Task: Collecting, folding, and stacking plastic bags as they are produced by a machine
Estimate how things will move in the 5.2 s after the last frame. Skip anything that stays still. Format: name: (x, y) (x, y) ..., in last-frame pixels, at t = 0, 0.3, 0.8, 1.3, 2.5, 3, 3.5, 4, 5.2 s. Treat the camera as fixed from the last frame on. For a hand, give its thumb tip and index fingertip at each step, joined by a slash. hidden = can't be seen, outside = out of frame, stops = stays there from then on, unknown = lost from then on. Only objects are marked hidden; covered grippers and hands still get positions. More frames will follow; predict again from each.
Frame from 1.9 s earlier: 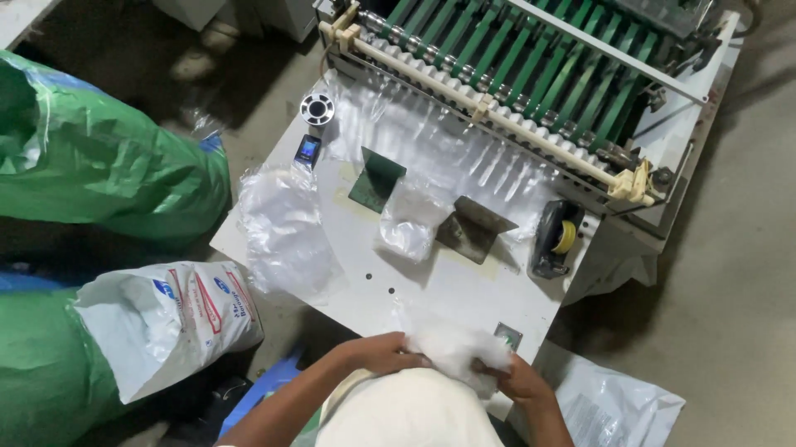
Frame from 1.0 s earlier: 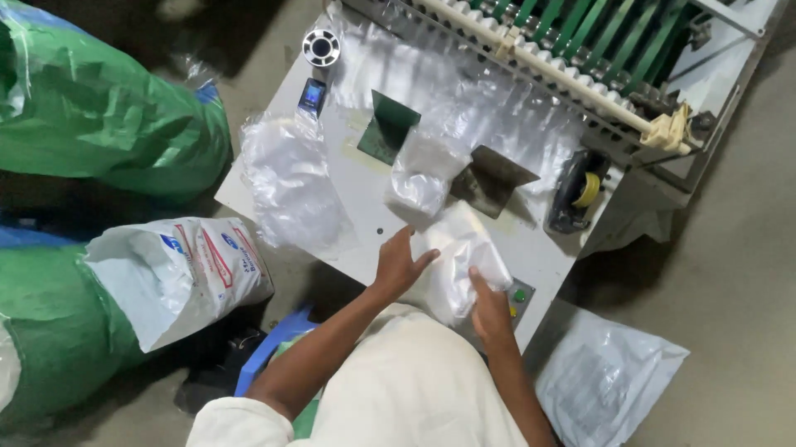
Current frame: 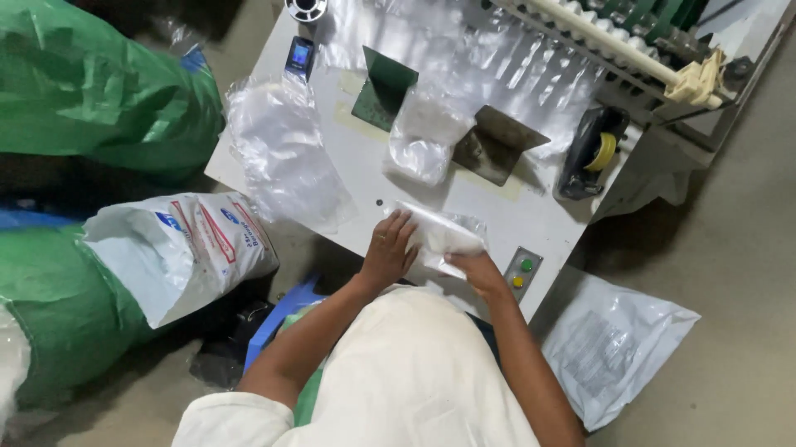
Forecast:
folded bundle of clear plastic bags: (442, 236) (438, 239) (431, 240) (456, 246) (426, 258) (474, 234) (468, 246) (467, 256) (444, 262)
clear plastic wrapper bag: hidden hidden hidden hidden (302, 178) (412, 225) (450, 226) (454, 251) hidden
left hand: (420, 244)/(419, 222) (423, 251)/(426, 224) (412, 241)/(394, 208) (362, 308)/(370, 304) (340, 194)/(337, 196) (427, 225)/(429, 229) (493, 256)/(493, 249) (474, 262)/(484, 240) (441, 247)/(438, 234)
right hand: (443, 257)/(456, 237) (445, 247)/(455, 234) (427, 246)/(447, 231) (466, 252)/(480, 256) (436, 255)/(441, 263) (478, 246)/(488, 246) (477, 254)/(478, 253) (487, 242)/(494, 241) (456, 249)/(456, 234)

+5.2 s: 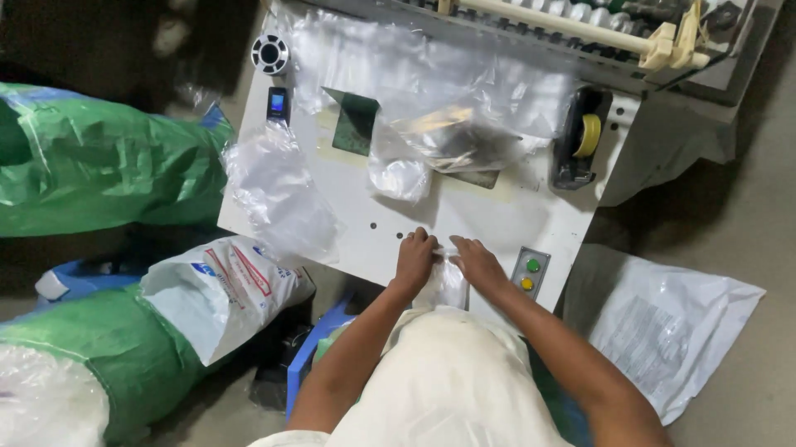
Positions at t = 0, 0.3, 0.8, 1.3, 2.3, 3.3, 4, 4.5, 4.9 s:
folded bundle of clear plastic bags: (443, 276) (443, 270) (464, 242) (494, 241) (442, 187) (398, 134) (401, 162) stops
single loose clear plastic bag: hidden hidden hidden hidden hidden (498, 234) (453, 258) (476, 230) (515, 195)
left hand: (438, 260)/(433, 248) (446, 251)/(438, 246) (460, 239)/(460, 237) (489, 234)/(488, 231) (461, 228)/(461, 230) (390, 154)/(376, 142) (493, 278)/(567, 287) (485, 219)/(544, 212) (439, 232)/(434, 231)
right hand: (451, 261)/(451, 245) (529, 213)/(527, 210) (584, 191)/(583, 205) (503, 229)/(511, 246) (453, 162)/(459, 153) (404, 157)/(431, 158) (471, 234)/(475, 239) (509, 211)/(521, 206) (523, 151)/(538, 127)

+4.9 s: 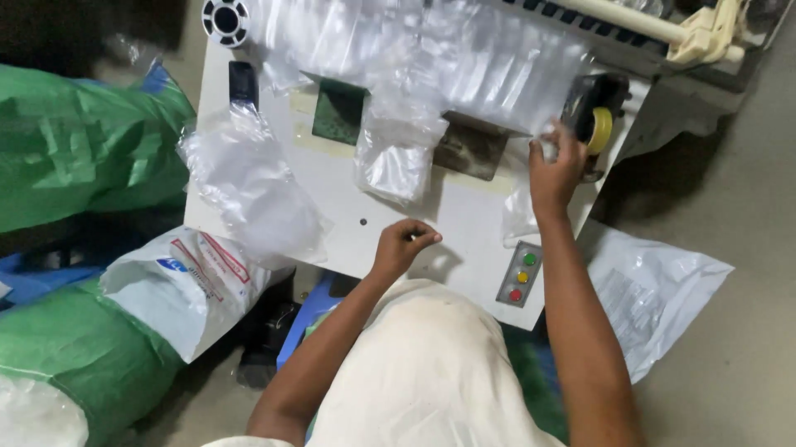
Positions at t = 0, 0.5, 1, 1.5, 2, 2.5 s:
single loose clear plastic bag: (522, 199) (463, 215) (463, 215) (463, 215) hidden hidden
stack of flat clear plastic bags: (348, 37) (348, 37) (348, 37) (347, 33) (366, 134) (456, 243)
stack of flat clear plastic bags: (504, 72) (504, 72) (504, 72) (466, 56) (562, 172) (541, 250)
left hand: (442, 237)/(435, 234) (425, 247)/(420, 257) (263, 91)/(289, 108) (310, 29)/(314, 63) (357, 174)/(347, 156) (492, 267)/(483, 220)
right hand: (532, 148)/(551, 123) (444, 250)/(451, 229) (561, 123)/(549, 124) (534, 134)/(499, 89) (507, 228)/(504, 210) (527, 264)/(512, 255)

